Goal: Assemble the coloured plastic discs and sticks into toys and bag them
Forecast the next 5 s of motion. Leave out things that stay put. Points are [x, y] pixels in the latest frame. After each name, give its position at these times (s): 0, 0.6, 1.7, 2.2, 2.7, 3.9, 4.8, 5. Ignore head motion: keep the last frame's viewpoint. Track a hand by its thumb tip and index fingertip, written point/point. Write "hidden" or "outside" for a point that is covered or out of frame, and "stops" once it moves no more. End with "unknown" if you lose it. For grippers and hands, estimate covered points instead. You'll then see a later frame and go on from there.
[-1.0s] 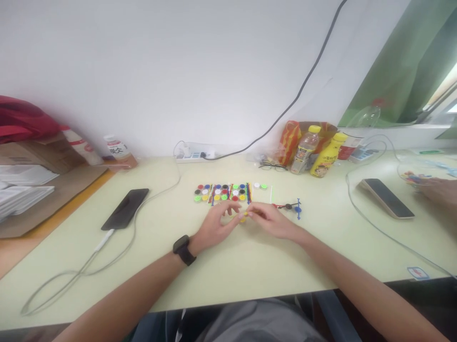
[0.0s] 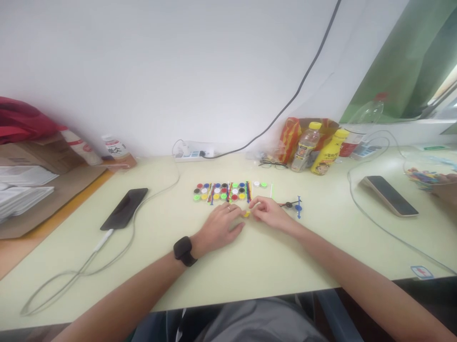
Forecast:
white plastic stick: [271, 191] [271, 191] [271, 191] [271, 191] [271, 193] [273, 181] [281, 180] [269, 178]
left hand: [241, 224]/[247, 218] [241, 223]/[246, 219] [238, 212]/[239, 203] [231, 204]/[233, 200] [223, 197]/[232, 199] [230, 202]/[232, 200] stops
right hand: [252, 214]/[250, 210] [253, 217]/[249, 214] [252, 207]/[253, 210] [273, 183]/[275, 193] [274, 197]/[276, 196] [281, 181]/[278, 181] [276, 180]/[277, 181] [276, 180]/[274, 181]

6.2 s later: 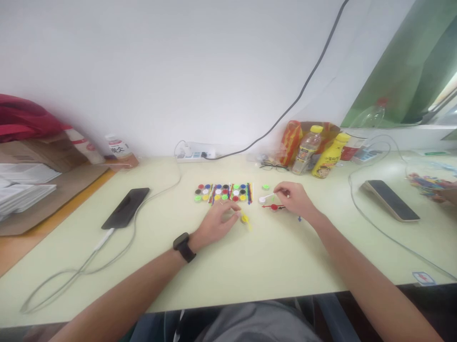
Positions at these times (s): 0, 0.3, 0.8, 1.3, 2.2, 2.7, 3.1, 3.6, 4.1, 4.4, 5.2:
yellow plastic disc: [245, 219] [257, 231] [259, 233] [260, 231] [274, 216] [280, 209] stops
yellow plastic stick: [246, 219] [258, 228] [258, 232] [259, 232] [273, 219] [282, 210] stops
white plastic disc: [262, 199] [252, 206] [246, 223] [244, 218] [243, 218] [240, 212] [242, 215] [242, 219] [245, 215] [243, 212] [241, 208]
white plastic stick: [270, 196] [259, 203] [264, 205] [258, 225] [255, 209] [239, 212] [242, 214] [243, 218] [246, 218] [246, 217] [243, 210]
left hand: [239, 213]/[240, 213] [249, 237]/[256, 233] [245, 224]/[249, 223] [243, 220]/[245, 219] [244, 221]/[245, 218] [245, 218]/[246, 210] [246, 219]/[249, 215] [246, 221]/[246, 221] [245, 218]/[248, 215] [243, 215]/[242, 211] [241, 210]/[241, 208]
right hand: [280, 194]/[275, 196] [271, 202]/[265, 205] [269, 198]/[261, 203] [257, 235]/[256, 229] [256, 210]/[259, 218] [249, 217]/[249, 212] [247, 218]/[249, 215] [248, 221]/[247, 217] [252, 211]/[249, 205] [258, 206]/[250, 198] [261, 199]/[265, 206]

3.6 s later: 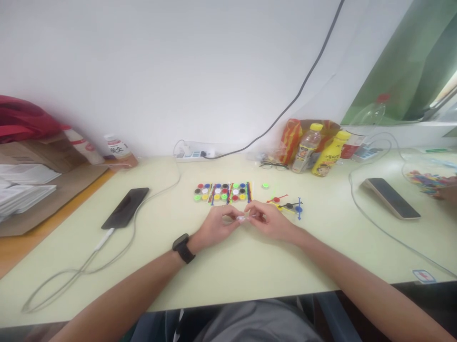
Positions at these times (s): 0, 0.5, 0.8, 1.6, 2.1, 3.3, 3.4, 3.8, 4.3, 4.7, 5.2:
white plastic disc: [241, 219] [244, 215] [242, 211] [240, 208] [235, 201] stops
white plastic stick: [242, 218] [245, 218] [245, 216] [241, 210] [235, 202] [239, 208] stops
green plastic disc: [265, 185] [265, 185] [265, 185] [265, 185] [265, 185] [265, 185] [265, 185] [265, 185] [265, 185] [265, 186] [261, 194]
green plastic stick: hidden hidden hidden hidden [275, 192] [286, 183] [285, 182] [274, 182] [270, 183] [270, 184] [267, 192]
left hand: [246, 220]/[245, 220] [245, 217]/[247, 214] [243, 214]/[242, 210] [240, 210]/[240, 207] [234, 201]/[237, 200] [235, 204]/[239, 204] stops
right hand: [248, 220]/[246, 217] [251, 210]/[249, 205] [257, 205]/[249, 197] [260, 198]/[265, 205] [280, 191]/[274, 191] [288, 184]/[285, 181] [286, 183]/[282, 181] [280, 183]/[275, 183] [278, 185]/[272, 186] [278, 185]/[272, 185] [274, 191]/[268, 194]

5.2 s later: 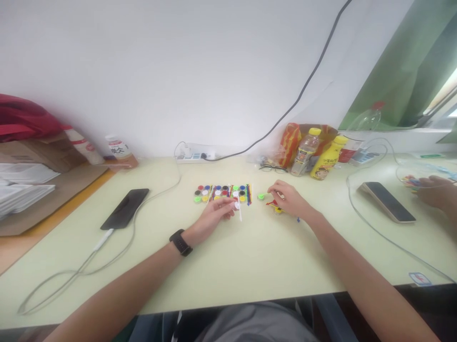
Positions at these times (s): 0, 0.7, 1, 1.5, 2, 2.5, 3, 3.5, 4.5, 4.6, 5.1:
white plastic disc: [237, 205] [238, 205] [243, 210] [244, 217] [273, 204] stops
white plastic stick: [239, 208] [240, 208] [246, 211] [246, 216] [269, 204] [276, 203] stops
green plastic disc: [261, 196] [247, 234] [247, 234] [247, 234] [247, 232] [243, 221] [240, 215] [241, 213] [241, 217] stops
green plastic stick: [266, 194] [261, 204] [254, 208] [251, 222] [272, 208] [272, 195] [241, 211] [243, 212] [242, 216] stops
left hand: [236, 205]/[239, 206] [237, 208]/[236, 207] [243, 217]/[240, 215] [249, 226]/[247, 222] [251, 240]/[253, 233] [248, 228]/[246, 221] [246, 226]/[246, 214] [245, 219]/[246, 214] [245, 221]/[245, 217] [244, 221]/[243, 218] [245, 223]/[242, 222]
right hand: [273, 194]/[268, 196] [265, 201]/[262, 205] [253, 212]/[252, 210] [256, 220]/[253, 222] [276, 208]/[272, 210] [272, 202]/[272, 197] [254, 210]/[251, 213] [248, 216]/[246, 218] stops

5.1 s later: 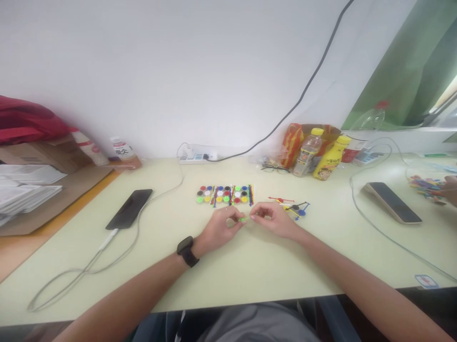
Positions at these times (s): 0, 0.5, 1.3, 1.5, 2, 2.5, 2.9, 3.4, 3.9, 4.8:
red disc-and-stick toy: [281, 200] [281, 200] [281, 200] [281, 200] [281, 200] [281, 200] [275, 199] [282, 213] [266, 227] [258, 230]
yellow plastic stick: [288, 209] [288, 209] [288, 209] [288, 209] [288, 209] [288, 209] [284, 209] [281, 209] [266, 222] [266, 233]
white plastic disc: [276, 205] [276, 205] [276, 205] [276, 205] [276, 205] [276, 205] [275, 205] [275, 212] [259, 228] [250, 236]
white plastic stick: [278, 203] [278, 203] [278, 203] [278, 203] [278, 203] [278, 203] [273, 205] [272, 212] [257, 229] [247, 236]
green plastic disc: [243, 219] [247, 215] [246, 214] [245, 214] [240, 206] [238, 204] [239, 205] [238, 205] [238, 204] [244, 218]
green plastic stick: [245, 219] [250, 222] [247, 216] [247, 215] [241, 207] [238, 206] [239, 206] [240, 207] [239, 206] [241, 216]
black disc-and-stick toy: [296, 207] [296, 207] [296, 207] [296, 207] [296, 207] [296, 207] hidden hidden hidden [273, 230]
blue disc-and-stick toy: [302, 213] [302, 213] [302, 213] [302, 213] [302, 213] [302, 213] [305, 218] [312, 222] [300, 223] [279, 224]
left hand: [247, 223]/[244, 223] [247, 221]/[245, 216] [246, 218]/[243, 214] [245, 217]/[242, 212] [238, 209]/[239, 203] [235, 206]/[238, 201] [235, 208]/[237, 201] [234, 207]/[236, 201] [234, 206]/[235, 200] [244, 217]/[245, 216]
right hand: [250, 218]/[250, 219] [260, 206]/[254, 200] [256, 214]/[264, 221] [256, 212]/[260, 214] [289, 184]/[293, 190] [283, 188]/[284, 189] [281, 205]/[284, 187] [278, 216]/[280, 214] [262, 234]/[261, 229] [282, 237]/[274, 225]

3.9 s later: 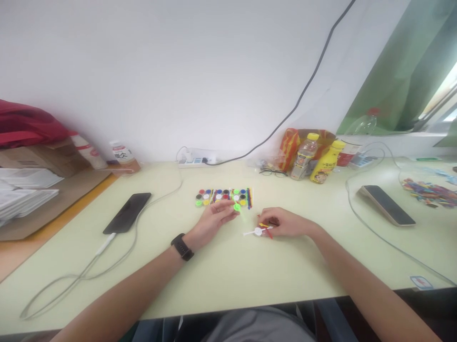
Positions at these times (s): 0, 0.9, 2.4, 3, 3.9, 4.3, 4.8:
red disc-and-stick toy: [265, 230] [257, 233] [252, 234] stops
yellow plastic disc: [286, 213] [286, 213] [252, 242] stops
yellow plastic stick: [265, 225] [265, 236] [250, 242] stops
white plastic disc: [258, 231] [250, 239] [242, 237] stops
white plastic stick: [256, 232] [247, 239] [244, 238] stops
green plastic disc: [237, 207] [243, 221] [250, 226] stops
green plastic stick: [239, 209] [240, 219] [251, 227] [248, 226] stops
black disc-and-stick toy: hidden [272, 233] [258, 231] stops
blue disc-and-stick toy: [298, 225] [278, 227] [265, 231] stops
left hand: [234, 209]/[235, 204] [243, 221]/[244, 219] [247, 261]/[256, 223] [238, 248]/[252, 221] [241, 235]/[247, 216] [245, 205]/[247, 202] [236, 182]/[240, 172]
right hand: [262, 237]/[260, 232] [281, 240]/[273, 228] [260, 246]/[250, 219] [259, 245]/[254, 224] [261, 226]/[259, 213] [262, 184]/[263, 180] [257, 162]/[258, 166]

